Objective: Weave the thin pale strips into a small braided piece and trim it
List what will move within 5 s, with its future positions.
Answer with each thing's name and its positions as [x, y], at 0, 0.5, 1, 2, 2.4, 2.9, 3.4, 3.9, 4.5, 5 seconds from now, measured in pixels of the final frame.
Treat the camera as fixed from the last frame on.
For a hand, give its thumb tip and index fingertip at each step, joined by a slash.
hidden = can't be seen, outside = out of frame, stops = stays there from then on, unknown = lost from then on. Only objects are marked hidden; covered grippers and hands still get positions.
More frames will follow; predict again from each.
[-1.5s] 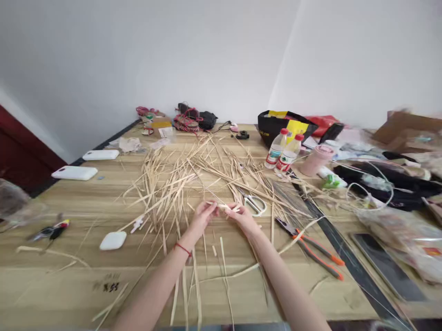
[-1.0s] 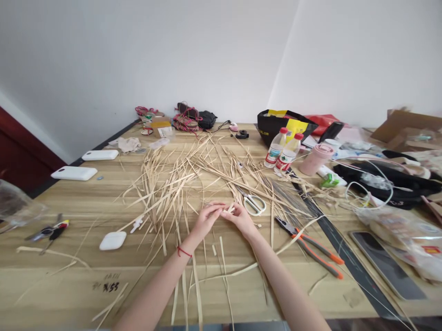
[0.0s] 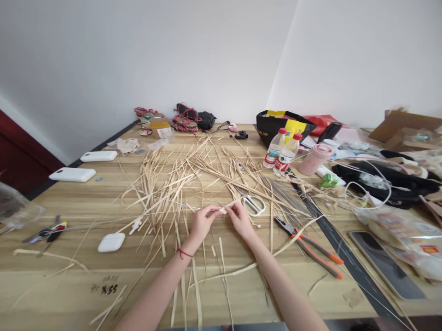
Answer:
small braided piece on a thin wire: [226, 209] [229, 207] [228, 207] [230, 207] [229, 207] [228, 207] [228, 205] [228, 205] [215, 192] [209, 189]
left hand: [221, 212]/[222, 210] [224, 214]/[224, 211] [223, 213]/[222, 208] [224, 214]/[224, 211] [223, 212]/[223, 207] [222, 211]/[218, 200] [216, 206]/[214, 197] [217, 207]/[218, 199] [203, 198]/[202, 195] [195, 195]/[195, 193]
right hand: [227, 208]/[227, 211] [227, 208]/[228, 210] [226, 208]/[226, 208] [227, 208]/[228, 208] [227, 207]/[228, 209] [226, 207]/[228, 208] [231, 204]/[231, 205] [231, 204]/[232, 204] [220, 229]/[221, 221] [190, 268]/[178, 254]

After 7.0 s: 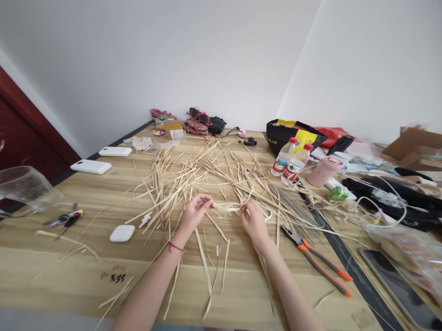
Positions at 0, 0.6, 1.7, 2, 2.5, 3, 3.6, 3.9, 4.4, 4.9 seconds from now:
small braided piece on a thin wire: [224, 207] [221, 200] [215, 225] stops
pale strip with a bent end: [205, 263] [220, 221] [268, 195] [264, 195] [252, 201] [251, 200] [258, 198] stops
long curved pale strip: [278, 211] [311, 224] stops
left hand: [213, 201]/[211, 200] [209, 199]/[208, 197] [216, 211]/[220, 209] [223, 214]/[226, 209] [222, 212]/[222, 208] [222, 210]/[221, 209] [221, 211]/[221, 208] [221, 208]/[221, 209] stops
right hand: [245, 213]/[239, 211] [224, 224]/[224, 226] [272, 197]/[272, 197] [266, 197]/[266, 198] [253, 201]/[255, 203] [255, 200]/[257, 203] [260, 199]/[262, 199] [256, 201]/[258, 203] stops

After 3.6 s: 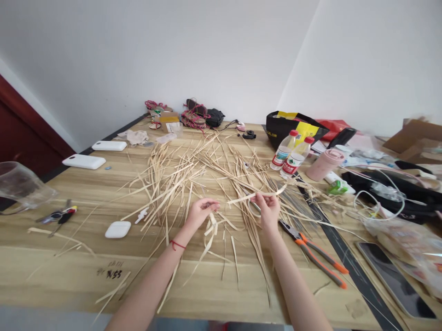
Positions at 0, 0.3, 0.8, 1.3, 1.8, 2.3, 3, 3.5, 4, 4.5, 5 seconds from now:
small braided piece on a thin wire: [213, 221] [212, 221] [210, 221] [210, 220] [211, 220] [215, 223] [224, 219] [225, 218] [227, 220] [226, 223] [227, 219]
pale strip with a bent end: [256, 195] [251, 197] [252, 197] [252, 197] [253, 195] [260, 207] [266, 205] stops
left hand: [219, 206]/[219, 203] [218, 204]/[219, 205] [218, 203]/[219, 205] [217, 203]/[219, 205] [218, 203]/[219, 203] [222, 208]/[223, 208] [220, 206]/[223, 207] [221, 208]/[220, 210] [222, 211]/[220, 213] [224, 217]/[222, 215] [223, 212]/[220, 208]
right hand: [259, 195]/[260, 195] [254, 197]/[256, 199] [256, 197]/[259, 200] [255, 198]/[259, 200] [256, 196]/[257, 196] [230, 208]/[229, 204] [241, 201]/[240, 201] [233, 207]/[233, 207] [233, 207]/[233, 207] [229, 209]/[229, 210] [232, 206]/[233, 207]

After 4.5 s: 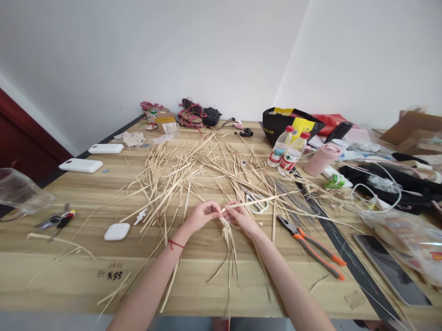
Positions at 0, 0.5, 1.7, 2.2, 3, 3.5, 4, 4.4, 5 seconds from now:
small braided piece on a thin wire: [224, 222] [225, 217] [223, 219] [224, 218] [225, 217] [222, 214] [225, 215] [223, 210] [223, 210]
pale strip with a bent end: [261, 200] [261, 201] [262, 217] [263, 215] [265, 216] [263, 222] [265, 216] [264, 216] [266, 224]
right hand: [227, 207]/[227, 208] [230, 204]/[231, 205] [225, 219]/[226, 218] [228, 217]/[229, 217] [230, 213]/[231, 210] [225, 217]/[224, 213] [234, 205]/[233, 201] [231, 208]/[230, 206] [226, 213]/[224, 211]

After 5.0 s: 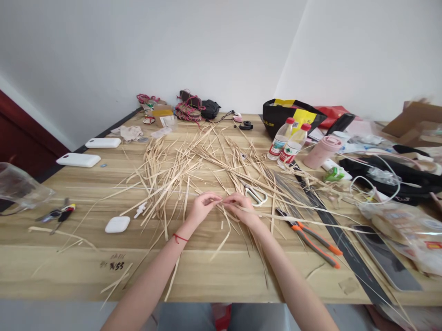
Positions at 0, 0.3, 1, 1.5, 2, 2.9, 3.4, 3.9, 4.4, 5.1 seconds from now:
pale strip with a bent end: [264, 216] [280, 230] [274, 229] [269, 239] [270, 236] [267, 240] [272, 218] [269, 209] [269, 211] [270, 214]

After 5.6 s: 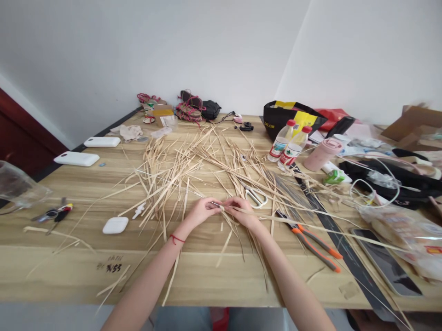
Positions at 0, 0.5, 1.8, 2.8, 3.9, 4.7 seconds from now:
pale strip with a bent end: [272, 219] [272, 214] [269, 210] [261, 234] [259, 236] [261, 233]

